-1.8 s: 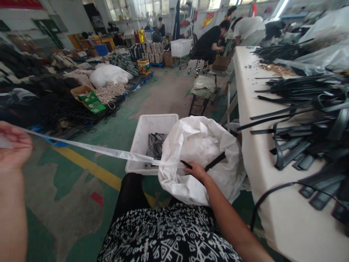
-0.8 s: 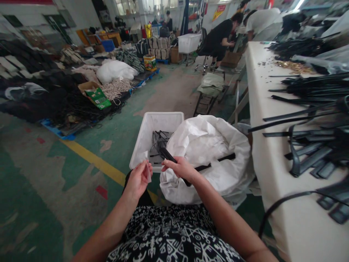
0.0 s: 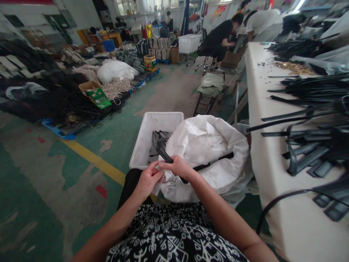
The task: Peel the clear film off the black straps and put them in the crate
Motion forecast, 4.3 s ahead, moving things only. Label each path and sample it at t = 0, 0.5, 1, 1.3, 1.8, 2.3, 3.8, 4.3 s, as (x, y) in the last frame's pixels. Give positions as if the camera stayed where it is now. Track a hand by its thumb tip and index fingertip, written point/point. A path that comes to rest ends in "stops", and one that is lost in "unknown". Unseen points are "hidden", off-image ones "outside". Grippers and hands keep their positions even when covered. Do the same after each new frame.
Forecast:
clear plastic sleeve: (160, 171) (163, 171) (147, 162) (146, 162) (146, 161) (146, 162) (138, 162) (129, 150)
black strap: (196, 169) (197, 169) (196, 168) (190, 171) (189, 171) (189, 171) (173, 171) (162, 164)
black strap: hidden hidden hidden hidden hidden hidden (186, 172) (178, 167)
left hand: (164, 171)/(162, 162) (169, 180)/(167, 186) (145, 158)/(145, 160) (145, 157)/(145, 160) (146, 158)/(145, 160) (146, 161)/(145, 163) (138, 161)/(138, 160) (143, 159)/(141, 158)
right hand: (161, 164)/(164, 168) (163, 159)/(167, 163) (169, 169)/(170, 178) (162, 178)/(163, 187) (161, 179)/(163, 188) (163, 177)/(164, 186) (174, 170)/(179, 175) (165, 167)/(171, 170)

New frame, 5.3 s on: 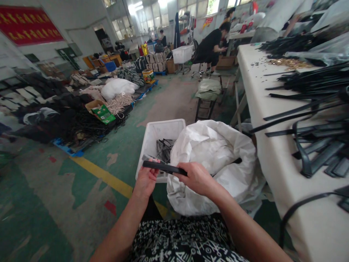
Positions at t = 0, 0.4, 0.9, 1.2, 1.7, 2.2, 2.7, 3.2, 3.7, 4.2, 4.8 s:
clear plastic sleeve: (148, 159) (157, 168) (163, 150) (162, 136) hidden hidden hidden hidden hidden hidden hidden
black strap: (165, 169) (165, 169) (169, 158) (164, 145) hidden hidden hidden hidden hidden hidden hidden
black strap: (185, 173) (184, 173) (195, 167) (221, 165) (204, 177) (200, 173) (188, 169) (182, 170) (193, 180) (197, 187) (198, 185)
clear plastic sleeve: hidden hidden hidden hidden hidden hidden (177, 184) (171, 197) (100, 149) (146, 171) (151, 174)
left hand: (154, 161)/(152, 161) (161, 164)/(158, 164) (165, 151)/(164, 151) (161, 126)/(160, 124) (175, 163)/(174, 163) (135, 242)/(145, 238) (175, 183)/(177, 184) (174, 200)/(173, 206) (85, 155)/(92, 155) (142, 168)/(145, 170) (149, 171)/(151, 173)
right hand: (175, 173)/(178, 176) (175, 172)/(179, 175) (185, 164)/(185, 170) (213, 153)/(209, 158) (192, 159)/(191, 163) (186, 162)/(187, 167) (176, 166)/(175, 171) (171, 169)/(169, 171) (174, 172)/(170, 178) (155, 195)/(167, 209) (155, 193)/(164, 214)

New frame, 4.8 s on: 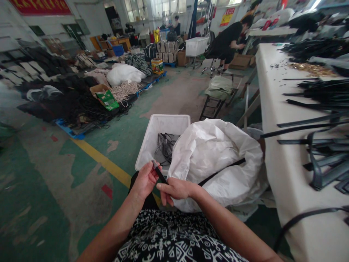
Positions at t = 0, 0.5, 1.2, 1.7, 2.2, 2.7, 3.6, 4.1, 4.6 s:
black strap: (202, 183) (186, 174) (170, 161) (159, 167) (169, 165) (170, 164) (172, 143) hidden hidden
clear plastic sleeve: (154, 165) (149, 154) (126, 145) (117, 145) (141, 151) (155, 154) (173, 138) hidden hidden
left hand: (153, 163)/(154, 164) (154, 159)/(156, 159) (132, 150)/(134, 150) (136, 157)/(137, 157) (150, 155)/(150, 155) (160, 157)/(159, 158) (175, 133)/(175, 131) (187, 157)/(187, 154) (213, 239)/(211, 240)
right hand: (157, 185)/(164, 206) (168, 167)/(171, 176) (171, 163)/(177, 169) (159, 169)/(165, 172) (173, 167)/(175, 171) (175, 167)/(178, 171) (219, 155)/(218, 158) (213, 161)/(213, 161) (225, 155)/(224, 156)

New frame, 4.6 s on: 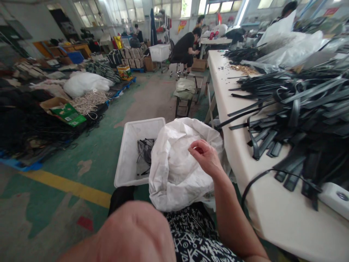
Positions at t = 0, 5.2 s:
left hand: (158, 239)/(160, 240) (114, 176)/(119, 173)
right hand: (189, 149)/(190, 151) (188, 95)/(187, 100)

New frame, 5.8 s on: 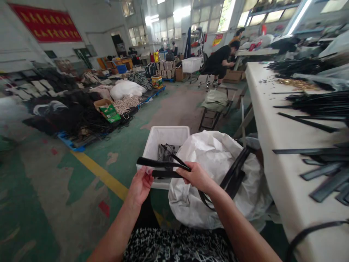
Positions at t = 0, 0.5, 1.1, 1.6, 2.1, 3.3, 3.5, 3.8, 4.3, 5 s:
clear plastic sleeve: (147, 171) (149, 176) (150, 167) (128, 164) (143, 166) (168, 144) (171, 131) hidden hidden hidden
black strap: (169, 174) (165, 174) (170, 175) (168, 174) (169, 173) (169, 152) (170, 143) (171, 149) hidden hidden
bunch of black straps: (210, 191) (200, 188) (180, 175) (208, 196) (212, 189) (250, 160) (273, 164) (282, 169) (268, 171) (219, 202)
left hand: (146, 168)/(145, 168) (154, 172)/(153, 174) (159, 168)/(158, 171) (156, 168)/(155, 171) (164, 170)/(164, 172) (173, 137)/(172, 136) (175, 136)/(174, 134) (185, 163)/(184, 163) (196, 184)/(194, 185) (186, 174)/(184, 175)
right hand: (177, 170)/(182, 177) (175, 173)/(178, 178) (176, 177)/(178, 181) (177, 175)/(181, 183) (179, 177)/(182, 183) (241, 150)/(230, 152) (266, 150)/(251, 150) (281, 153)/(263, 152) (262, 154)/(248, 155) (196, 175)/(193, 184)

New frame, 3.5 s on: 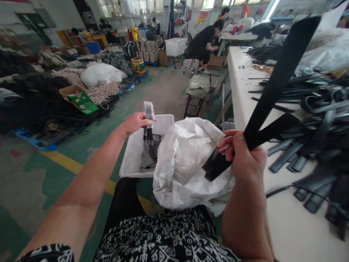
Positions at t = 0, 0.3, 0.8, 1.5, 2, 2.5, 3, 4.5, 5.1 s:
black strap: (149, 132) (153, 139) hidden hidden hidden hidden hidden hidden hidden
bunch of black straps: (243, 146) (250, 149) (238, 152) (196, 185) (188, 179) (189, 147) (196, 147) (197, 143) (176, 171)
clear plastic sleeve: hidden hidden hidden (168, 169) (165, 178) (166, 160) (164, 165) (170, 166) (113, 161)
left hand: (153, 125)/(154, 123) (167, 151)/(167, 151) (179, 170)/(177, 171) (164, 163)/(163, 163) (170, 188)/(170, 183) (166, 190)/(167, 182) (152, 188)/(153, 184) (144, 221)/(148, 219) (90, 160)/(92, 165)
right hand: (238, 132)/(225, 134) (250, 134)/(235, 135) (234, 137)/(223, 138) (175, 162)/(172, 171) (161, 159)/(163, 163) (172, 124)/(172, 129) (191, 122)/(192, 125) (194, 118)/(195, 120) (161, 142)/(161, 153)

